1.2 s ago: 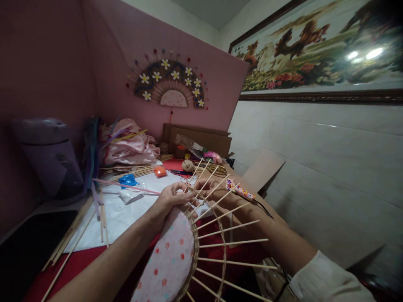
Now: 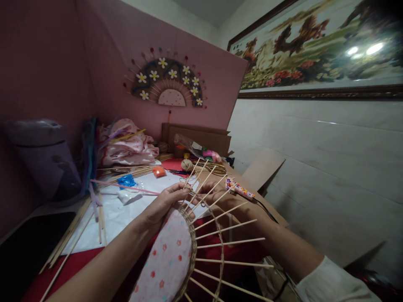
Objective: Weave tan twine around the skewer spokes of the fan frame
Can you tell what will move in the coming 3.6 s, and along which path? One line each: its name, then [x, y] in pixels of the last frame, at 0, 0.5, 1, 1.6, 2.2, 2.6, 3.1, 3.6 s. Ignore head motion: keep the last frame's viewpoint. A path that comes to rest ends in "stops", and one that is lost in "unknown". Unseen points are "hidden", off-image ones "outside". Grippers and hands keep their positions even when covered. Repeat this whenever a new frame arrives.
colorful patterned hot glue gun: [239, 189] [239, 189] [239, 189] [239, 189] [235, 186] [237, 188] [262, 173] [246, 169]

